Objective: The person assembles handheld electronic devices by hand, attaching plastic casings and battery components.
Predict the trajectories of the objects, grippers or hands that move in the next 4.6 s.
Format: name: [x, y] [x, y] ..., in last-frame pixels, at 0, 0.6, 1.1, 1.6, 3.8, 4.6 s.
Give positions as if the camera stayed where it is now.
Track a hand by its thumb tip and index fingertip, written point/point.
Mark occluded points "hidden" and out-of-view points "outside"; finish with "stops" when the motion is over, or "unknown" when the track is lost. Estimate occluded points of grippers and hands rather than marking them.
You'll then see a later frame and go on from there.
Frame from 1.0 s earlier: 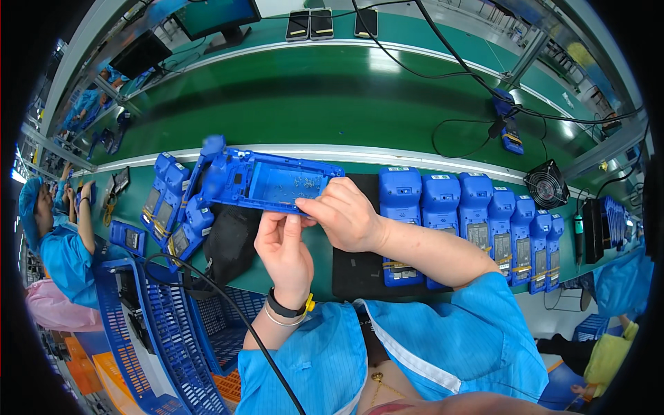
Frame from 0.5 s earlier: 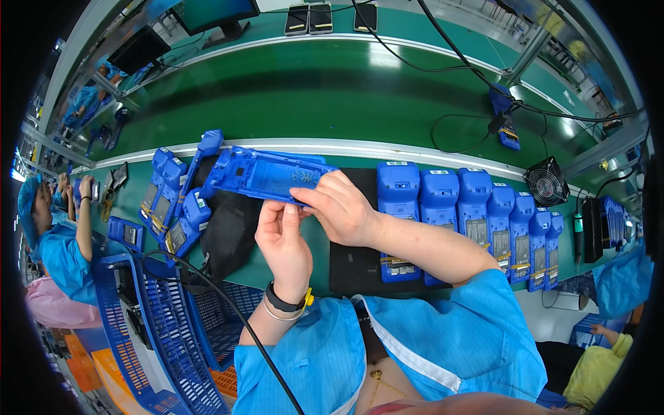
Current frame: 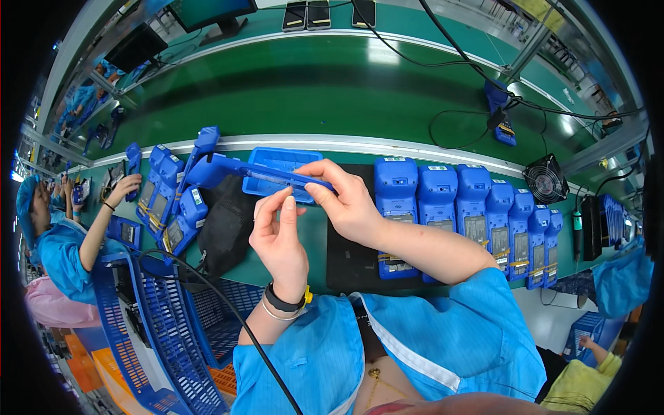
blue plastic casing frame: [261, 173] [270, 170] [288, 141] [321, 113] [270, 93] [283, 80]
left hand: [290, 201]/[290, 190] [289, 208]/[292, 201] [284, 199]/[289, 185] [285, 220]/[290, 200] [272, 93]/[268, 92] [350, 249]/[348, 228]
right hand: [311, 187]/[303, 177] [312, 215]/[300, 196] [314, 177]/[302, 153] [360, 159]/[352, 136] [473, 211]/[473, 198] [475, 151]/[488, 140]

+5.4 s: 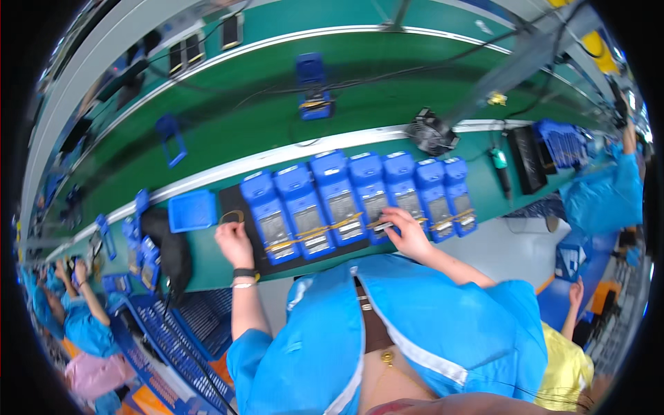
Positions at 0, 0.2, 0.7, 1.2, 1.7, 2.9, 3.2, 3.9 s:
left hand: [240, 226]/[237, 228] [226, 234]/[224, 238] [233, 234]/[219, 226] [242, 228]/[221, 226] [228, 182]/[213, 170] [239, 242]/[230, 226] [200, 230]/[189, 232] [217, 233]/[217, 231]
right hand: [389, 230]/[386, 220] [437, 203]/[440, 191] [465, 212]/[476, 209] [438, 258]/[438, 260] [352, 281]/[352, 288] [410, 284]/[408, 285] [423, 261]/[423, 259] [455, 203]/[456, 199]

